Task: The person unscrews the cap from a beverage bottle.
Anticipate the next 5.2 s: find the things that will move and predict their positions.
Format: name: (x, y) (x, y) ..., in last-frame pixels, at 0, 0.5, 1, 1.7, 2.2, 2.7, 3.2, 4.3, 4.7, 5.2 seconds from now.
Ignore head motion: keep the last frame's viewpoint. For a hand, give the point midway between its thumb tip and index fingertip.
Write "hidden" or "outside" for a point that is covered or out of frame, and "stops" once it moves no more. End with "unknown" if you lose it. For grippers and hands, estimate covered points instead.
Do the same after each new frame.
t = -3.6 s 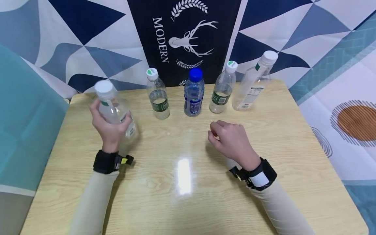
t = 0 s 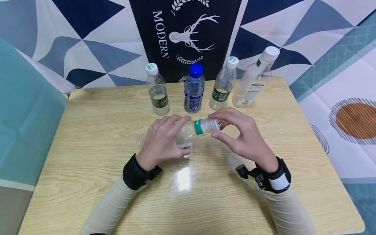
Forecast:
large clear bottle with green neck band: (174, 134) (174, 134) (176, 133) (176, 133) (164, 129) (117, 92) (120, 88) stops
plain white bottle cap: (214, 125) (216, 125) (253, 127) (258, 136) stops
small clear bottle with green label: (158, 92) (158, 92) (158, 92) (158, 92) (158, 92) (158, 92) (158, 92) (163, 90) (177, 123) (183, 133)
white bottle cap with green logo: (152, 69) (152, 69) (152, 69) (152, 69) (152, 69) (152, 69) (152, 69) (167, 69) (198, 106) (214, 125)
left hand: (196, 133) (197, 134) (195, 132) (194, 128) (173, 121) (122, 84) (122, 80) (174, 88) (190, 119) (197, 127)
right hand: (218, 125) (221, 125) (256, 127) (255, 130) (214, 120) (215, 122) (216, 122) (217, 122) (213, 114) (224, 122)

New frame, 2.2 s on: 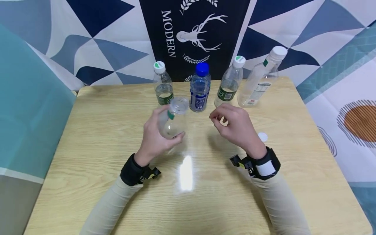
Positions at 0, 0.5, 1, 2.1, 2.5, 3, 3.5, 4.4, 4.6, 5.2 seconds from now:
large clear bottle with green neck band: (171, 127) (126, 90) (129, 86) stops
small clear bottle with green label: (163, 89) (163, 89) (163, 89) (170, 89) (183, 121) (189, 131) stops
white bottle cap with green logo: (159, 67) (159, 67) (159, 67) (174, 68) (204, 105) (221, 123) (220, 123) (218, 122) (224, 122) (219, 123)
left hand: (180, 120) (131, 82) (130, 78) (180, 87) (196, 118) (204, 126) (207, 132) (205, 129) stops
right hand: (220, 119) (221, 121) (222, 121) (223, 121) (219, 114) (230, 121) stops

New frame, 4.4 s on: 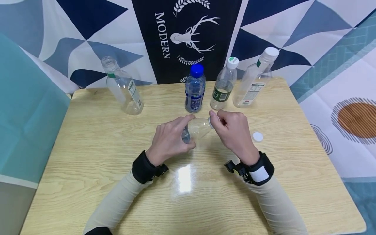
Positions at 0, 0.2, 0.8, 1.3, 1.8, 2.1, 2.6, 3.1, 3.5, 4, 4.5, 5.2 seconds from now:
white bottle cap with green logo: (212, 122) (217, 122) (212, 123) (211, 122) (212, 121) (211, 122) (211, 122) (214, 120) (212, 119) (212, 119) (225, 114) (274, 133)
right hand: (224, 122) (225, 124) (224, 122) (224, 122) (223, 122) (223, 122) (224, 122) (221, 122) (216, 118) (218, 116) (231, 114) (279, 134)

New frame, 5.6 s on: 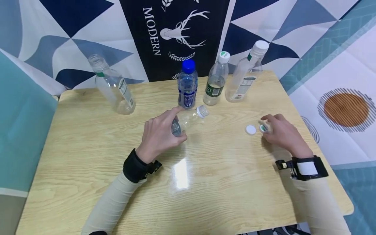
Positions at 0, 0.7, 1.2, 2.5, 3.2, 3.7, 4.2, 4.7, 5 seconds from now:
small clear bottle with green label: (176, 126) (172, 121) (150, 90) (151, 86) stops
clear bottle with blue label: (187, 87) (187, 87) (187, 87) (187, 87) (187, 87) (190, 88) (188, 97) (180, 122) (174, 123)
blue bottle cap: (189, 65) (189, 65) (189, 65) (189, 65) (189, 65) (191, 68) (198, 75) (202, 108) (202, 114)
left hand: (189, 121) (186, 116) (160, 85) (160, 94) (187, 92) (199, 81) (199, 92) (195, 119) (190, 120)
right hand: (269, 126) (213, 113) (210, 115) (213, 114) (223, 110) (225, 109) (222, 108) (216, 104) (213, 112)

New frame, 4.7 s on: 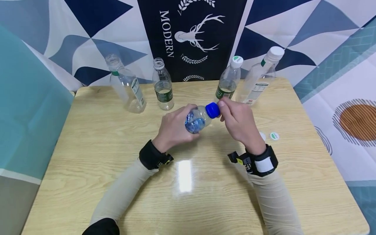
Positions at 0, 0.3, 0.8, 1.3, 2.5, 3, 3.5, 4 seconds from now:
right hand: (226, 107) (223, 115) (222, 117) (223, 116) (220, 114) (218, 116) (220, 111) (217, 109)

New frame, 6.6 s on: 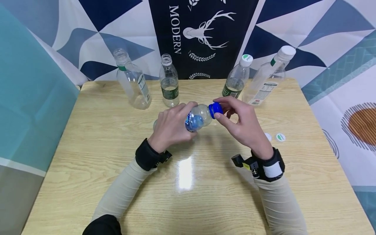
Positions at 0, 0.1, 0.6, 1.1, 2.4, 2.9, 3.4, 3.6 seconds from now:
clear bottle with blue label: (187, 120) (188, 121) (187, 120) (188, 120) (188, 118) (187, 113) (200, 95) (206, 84)
blue bottle cap: (216, 110) (217, 110) (217, 109) (253, 117) hidden hidden hidden hidden
left hand: (203, 120) (202, 120) (203, 120) (203, 120) (200, 116) (198, 111) (214, 90) (218, 81)
right hand: (221, 108) (221, 107) (223, 110) (257, 118) (239, 123) (234, 110) (241, 107) (241, 108)

